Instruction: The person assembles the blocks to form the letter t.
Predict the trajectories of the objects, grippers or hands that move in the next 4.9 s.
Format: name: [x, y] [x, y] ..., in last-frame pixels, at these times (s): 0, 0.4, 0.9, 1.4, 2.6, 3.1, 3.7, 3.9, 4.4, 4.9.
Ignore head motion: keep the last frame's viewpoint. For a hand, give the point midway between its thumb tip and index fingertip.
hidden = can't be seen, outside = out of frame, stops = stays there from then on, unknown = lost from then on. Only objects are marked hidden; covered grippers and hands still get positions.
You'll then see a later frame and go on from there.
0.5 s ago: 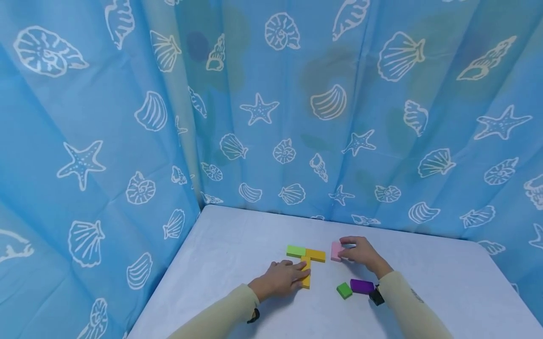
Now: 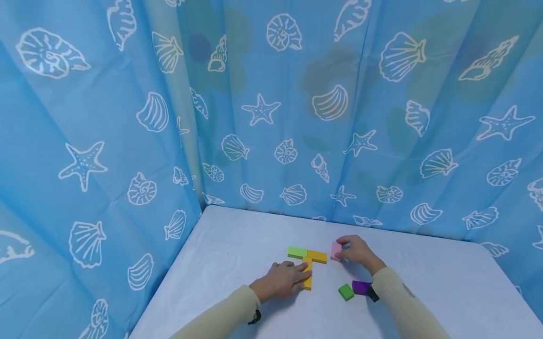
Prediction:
pink rectangular block: [337, 250] [333, 247] [328, 244] [323, 242] [316, 241] [316, 241] [313, 240] [313, 241] stops
right hand: [337, 245] [334, 241] [330, 239] [324, 238] [319, 237] [319, 235] [316, 237] stops

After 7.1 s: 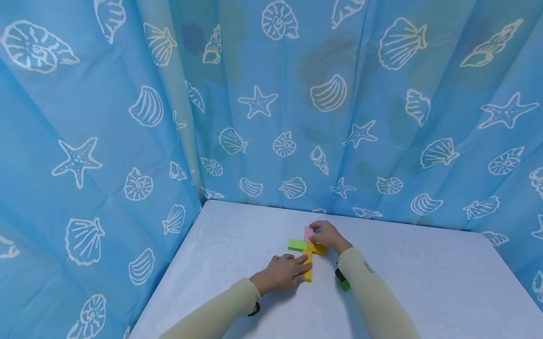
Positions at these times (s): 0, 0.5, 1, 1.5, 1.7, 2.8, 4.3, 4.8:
right hand: [312, 231] [312, 230] [311, 230] [312, 231] [312, 230] [326, 229] [339, 241] [343, 246]

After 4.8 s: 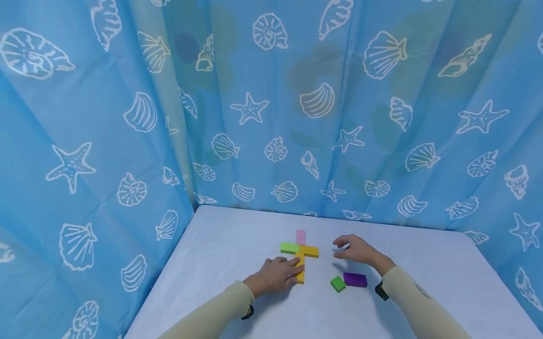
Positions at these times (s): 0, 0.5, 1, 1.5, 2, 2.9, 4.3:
right hand: [334, 248] [342, 251] [347, 254] [349, 259] [345, 266] [337, 278] [332, 280]

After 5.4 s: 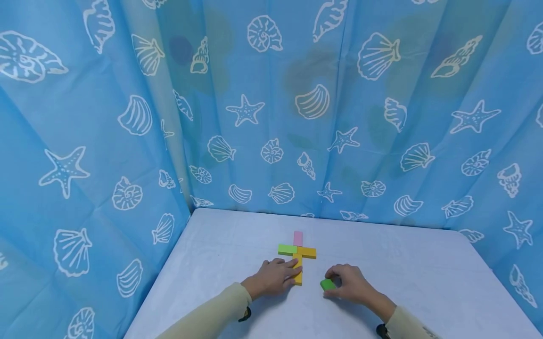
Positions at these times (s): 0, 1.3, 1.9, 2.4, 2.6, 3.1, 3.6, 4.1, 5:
green square block: [327, 285] [318, 284] [315, 287] [312, 292] [312, 292] [311, 293] [308, 294] [305, 294] [302, 293]
right hand: [324, 282] [317, 280] [314, 284] [311, 287] [311, 286] [312, 286] [309, 288] stops

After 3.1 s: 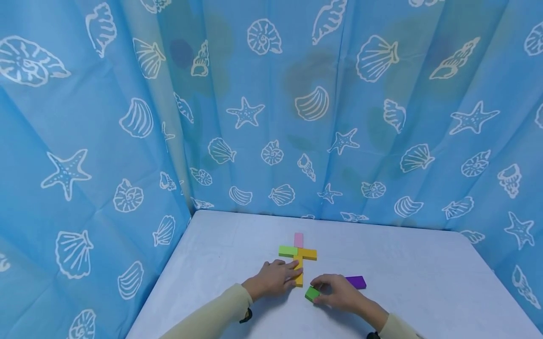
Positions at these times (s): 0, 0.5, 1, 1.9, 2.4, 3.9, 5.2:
green square block: [312, 295] [309, 296] [306, 296] [302, 294] stops
right hand: [312, 288] [310, 289] [307, 290] [306, 288] [306, 288] [316, 282] [355, 265]

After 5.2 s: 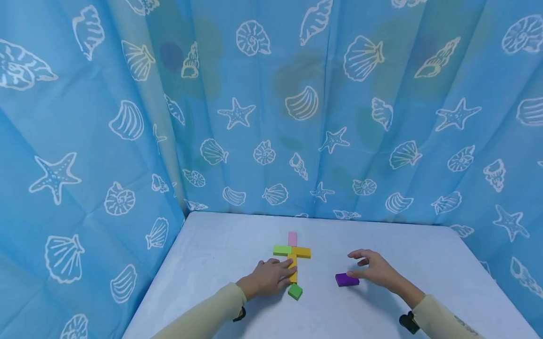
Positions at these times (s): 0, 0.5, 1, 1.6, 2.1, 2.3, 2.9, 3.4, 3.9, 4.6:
purple rectangular block: [347, 280] [347, 280] [347, 279] [347, 279] [344, 280] [344, 281] [341, 282] [338, 283] [334, 285] [329, 287]
right hand: [348, 262] [350, 267] [346, 269] [348, 273] [344, 277] [344, 276] [343, 276] [342, 275] [338, 278] [332, 280]

